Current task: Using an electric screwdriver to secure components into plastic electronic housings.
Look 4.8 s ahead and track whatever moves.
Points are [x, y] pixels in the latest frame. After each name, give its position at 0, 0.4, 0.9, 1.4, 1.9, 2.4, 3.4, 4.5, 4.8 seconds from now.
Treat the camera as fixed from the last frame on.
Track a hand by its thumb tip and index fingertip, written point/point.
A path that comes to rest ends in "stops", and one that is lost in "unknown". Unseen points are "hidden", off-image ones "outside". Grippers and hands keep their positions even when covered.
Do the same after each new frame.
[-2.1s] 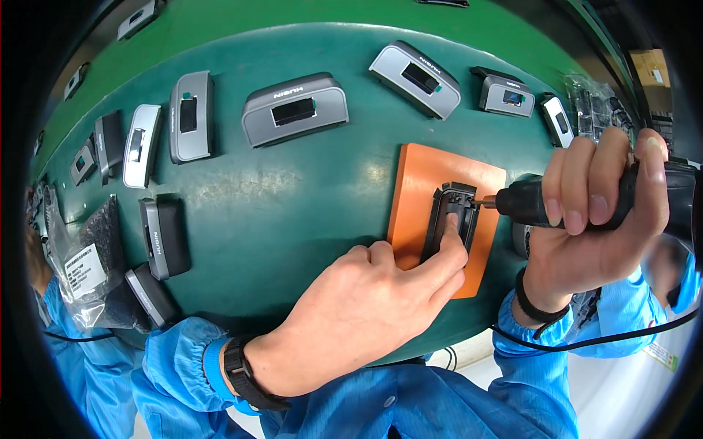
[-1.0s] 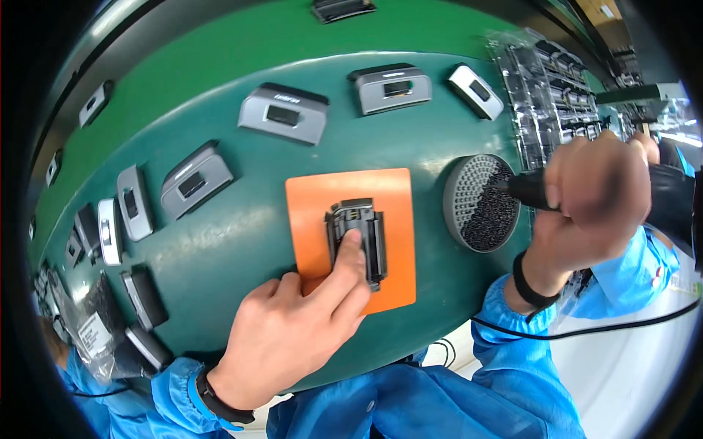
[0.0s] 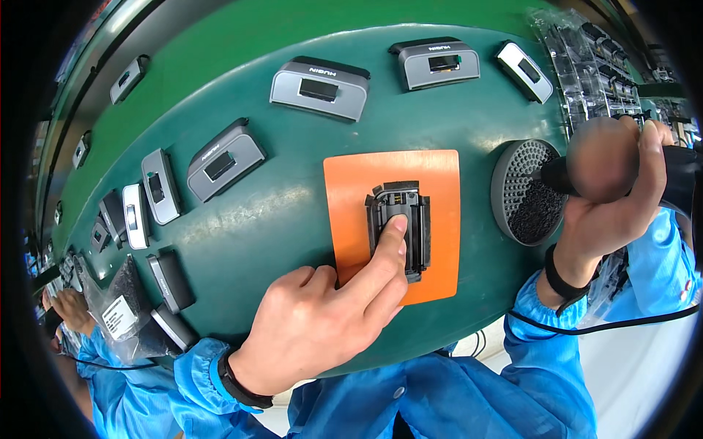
black electric screwdriver: [626, 178] [647, 200] [541, 300] [491, 328] [468, 358] [481, 363] [633, 212] [635, 236] [538, 248]
gray and black plastic housing: [398, 230] [394, 230] [411, 219] [412, 215] [410, 215] [411, 215] hidden [408, 220] [408, 221]
left hand: [364, 305]/[381, 256] [372, 309]/[379, 257] [371, 301]/[383, 258] [368, 294]/[382, 261] [376, 294]/[385, 262] [376, 295]/[386, 256] unknown
right hand: [653, 141]/[640, 130] [686, 168]/[677, 149] [686, 295]/[650, 260] [592, 352]/[565, 317] [512, 429]/[525, 365] [533, 417]/[530, 355] [663, 185]/[648, 166] unknown

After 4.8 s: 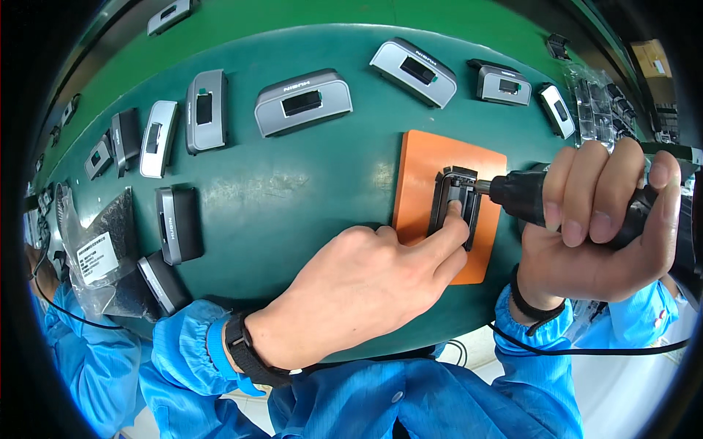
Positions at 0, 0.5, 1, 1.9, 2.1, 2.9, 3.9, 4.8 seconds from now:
black electric screwdriver: [599, 206] [586, 197] [572, 222] [642, 207] [640, 205] [632, 208] [561, 276] [554, 295]
gray and black plastic housing: [455, 207] [457, 206] [457, 205] [425, 218] [418, 218] [424, 215] [456, 189] [460, 187]
left hand: [412, 272]/[426, 249] [412, 269]/[425, 250] [414, 267]/[428, 252] [405, 291]/[430, 237] [406, 292]/[429, 236] [412, 289]/[444, 223] [408, 285]/[478, 183] [423, 263]/[484, 181]
right hand: [670, 201]/[654, 172] [652, 180]/[630, 159] [640, 210]/[610, 188] [665, 181]/[653, 175] [660, 183]/[648, 168] [651, 186]/[641, 172] [648, 249]/[615, 241] [611, 275]/[573, 271]

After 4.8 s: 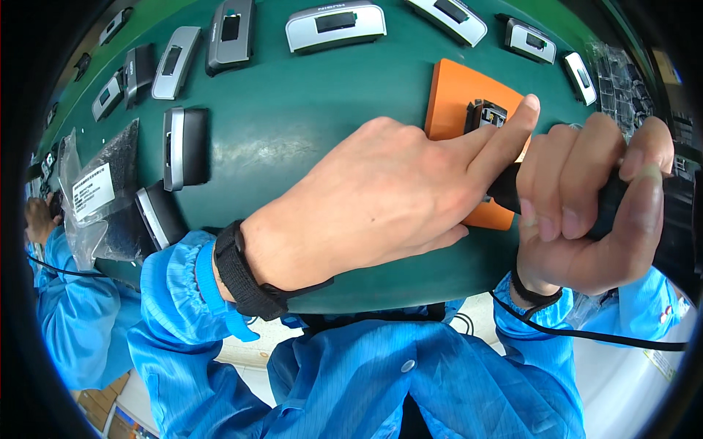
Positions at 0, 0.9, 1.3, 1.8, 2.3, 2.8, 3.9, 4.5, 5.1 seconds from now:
black electric screwdriver: [604, 206] [627, 304] [609, 305] [613, 316] [596, 290] [588, 300] [617, 283] [599, 294] [601, 251]
gray and black plastic housing: [484, 132] [485, 147] hidden hidden hidden hidden hidden hidden hidden
gray and black plastic housing: hidden outside outside outside [274, 151] [253, 127] stops
gray and black plastic housing: hidden hidden hidden hidden hidden hidden [652, 87] [558, 178] [545, 166]
left hand: [448, 201]/[515, 111] [540, 134]/[523, 136] outside outside [251, 138]/[267, 87] [236, 134]/[236, 82] [583, 55]/[585, 24] [448, 145]/[464, 135] [434, 144]/[459, 136]
right hand: [654, 185]/[622, 175] [641, 295]/[632, 287] [609, 289]/[599, 280] [601, 303]/[598, 292] [589, 271]/[580, 265] [582, 283]/[574, 274] [613, 265]/[605, 263] [590, 277]/[586, 271] [571, 244]/[581, 231]

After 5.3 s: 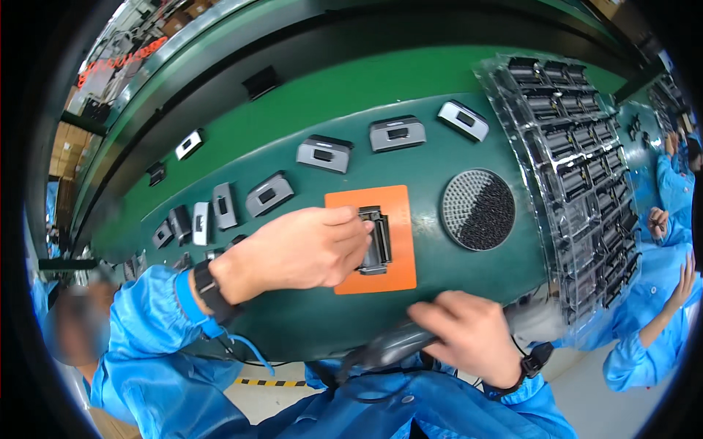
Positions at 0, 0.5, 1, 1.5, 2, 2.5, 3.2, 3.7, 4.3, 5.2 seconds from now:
black electric screwdriver: [423, 335] [393, 321] [407, 308] stops
gray and black plastic housing: [372, 239] [372, 240] [384, 252] [368, 247] [355, 245] [352, 242] [354, 241] [355, 242] [363, 237] [366, 235]
round gray screw tray: [478, 210] [478, 210] [466, 203] [472, 207] [469, 197] [480, 192] [469, 172] [465, 172] [464, 207] [467, 220]
left hand: [341, 252]/[358, 235] [370, 300]/[368, 253] [379, 345]/[362, 258] [389, 335]/[369, 250] stops
right hand: [431, 337]/[423, 308] [408, 334]/[398, 311] [442, 226]/[502, 169] [458, 237]/[501, 165] [457, 227]/[496, 152] [464, 223]/[505, 147] [453, 204]/[503, 130] [451, 202]/[493, 128] [452, 243]/[484, 160] [466, 195]/[480, 160]

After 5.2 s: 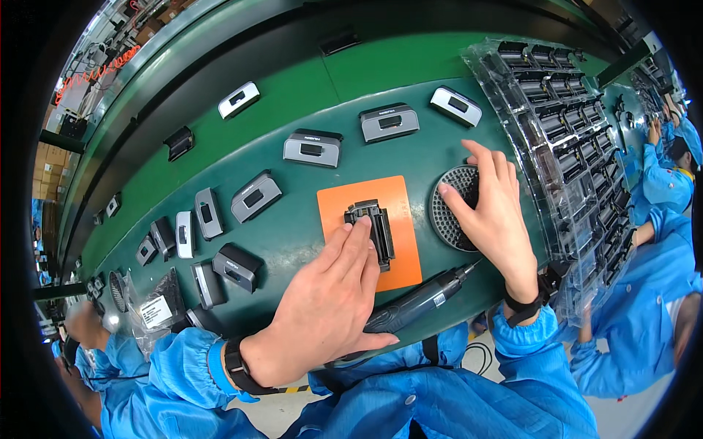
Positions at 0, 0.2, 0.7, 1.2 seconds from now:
black electric screwdriver: [414, 304] [414, 304] [400, 333] [622, 257]
left hand: [393, 336]/[364, 249] [394, 334]/[366, 248] [385, 296]/[370, 245] [376, 298]/[368, 255]
right hand: [462, 183]/[474, 147] [486, 174]/[492, 147] [434, 330]/[419, 310] [629, 258]/[632, 205]

